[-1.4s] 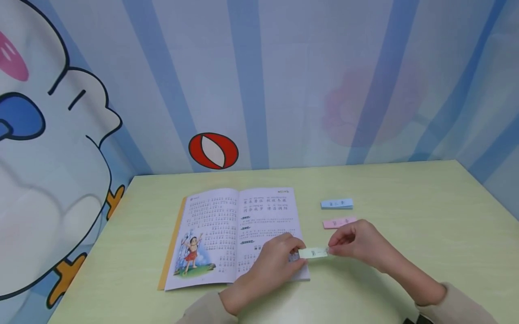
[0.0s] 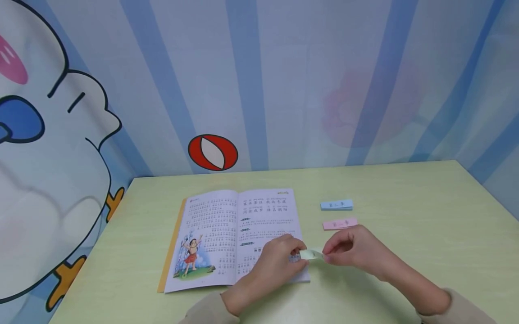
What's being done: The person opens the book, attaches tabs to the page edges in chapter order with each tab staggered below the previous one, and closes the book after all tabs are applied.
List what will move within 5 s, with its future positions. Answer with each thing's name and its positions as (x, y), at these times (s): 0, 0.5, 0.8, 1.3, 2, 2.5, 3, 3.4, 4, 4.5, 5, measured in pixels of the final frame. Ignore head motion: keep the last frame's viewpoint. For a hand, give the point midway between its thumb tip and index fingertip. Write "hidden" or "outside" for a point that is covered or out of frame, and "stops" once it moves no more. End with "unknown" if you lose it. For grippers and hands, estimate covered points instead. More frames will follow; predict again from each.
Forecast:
green tab with writing: (315, 255) (315, 254) (314, 255) (315, 255) (327, 241) (329, 227) (327, 226) (321, 221) (311, 210) (306, 207) (305, 209)
green sticky tab pad: (317, 255) (318, 252) (318, 251) (319, 251) (327, 252) (350, 263) (345, 276) stops
left hand: (303, 249) (303, 248) (304, 247) (304, 248) (307, 249) (330, 256) (327, 269) (326, 268) (301, 232) (283, 214) (290, 217)
right hand: (318, 249) (317, 255) (317, 256) (318, 256) (336, 232) (340, 220) (337, 219) (327, 214) (317, 202) (311, 199) (310, 199)

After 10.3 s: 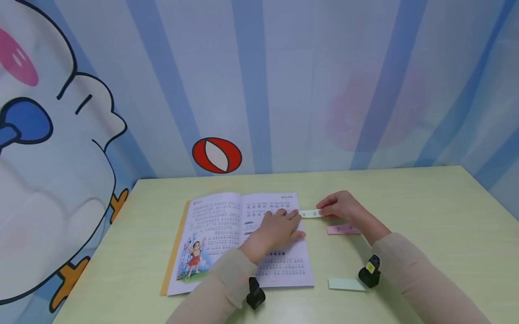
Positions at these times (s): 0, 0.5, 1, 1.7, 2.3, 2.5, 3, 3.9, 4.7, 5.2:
green tab with writing: (307, 214) (308, 214) (308, 214) (308, 214) (308, 214) (308, 214) (308, 214) (309, 211) (309, 204) (307, 199)
left hand: (300, 219) (290, 220) (277, 231) (281, 261) (285, 266) (284, 266) (284, 266) (282, 263) (284, 262) (284, 255)
right hand: (313, 206) (317, 204) (319, 217) (306, 238) (303, 238) (303, 238) (303, 239) (302, 232) (298, 226) (296, 222)

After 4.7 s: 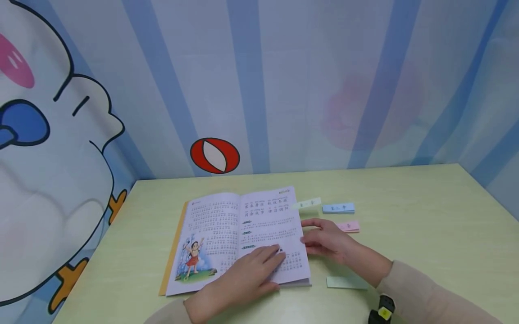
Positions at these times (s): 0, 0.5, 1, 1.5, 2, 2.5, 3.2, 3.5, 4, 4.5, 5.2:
green tab with writing: (307, 203) (305, 199) (300, 193) (287, 188) (269, 186) (251, 184) (208, 197) (195, 200) (181, 207) (172, 212) (174, 224)
left hand: (282, 261) (282, 255) (283, 244) (285, 224) (277, 216) (263, 219) (232, 227) (219, 230) (194, 235) (183, 241) (182, 246)
right hand: (296, 226) (294, 221) (291, 214) (285, 213) (272, 213) (264, 216) (250, 226) (244, 231) (234, 243) (230, 259) (230, 271)

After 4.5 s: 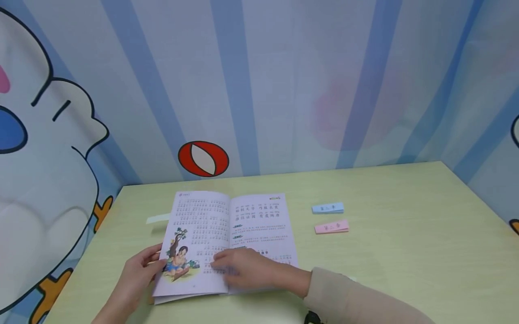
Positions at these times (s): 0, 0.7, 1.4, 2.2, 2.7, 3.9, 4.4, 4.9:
green tab with writing: (161, 218) (162, 229) stops
left hand: (172, 246) (172, 251) (229, 225) (231, 220) (233, 212) (234, 213) (242, 213) (256, 212)
right hand: (220, 263) (221, 275) unknown

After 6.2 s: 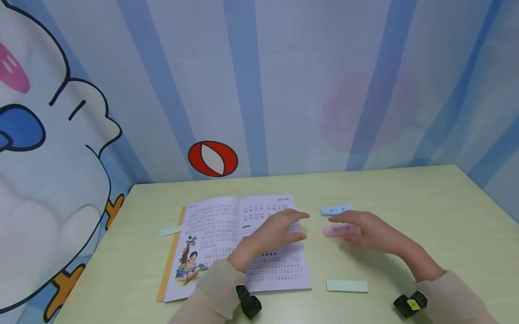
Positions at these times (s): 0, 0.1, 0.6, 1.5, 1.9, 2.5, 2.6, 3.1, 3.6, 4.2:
pink sticky tab pad: (341, 229) (341, 229) (341, 229) (341, 229) (339, 230) (339, 229) (339, 229) (337, 228) (335, 232) (335, 243)
left hand: (304, 220) (306, 221) (317, 220) (325, 225) (326, 226) (324, 227) (324, 228) (321, 228) (320, 231) (319, 242)
right hand: (330, 224) (331, 223) (338, 222) (337, 225) (335, 226) (335, 227) (335, 226) (332, 227) (330, 231) (330, 242)

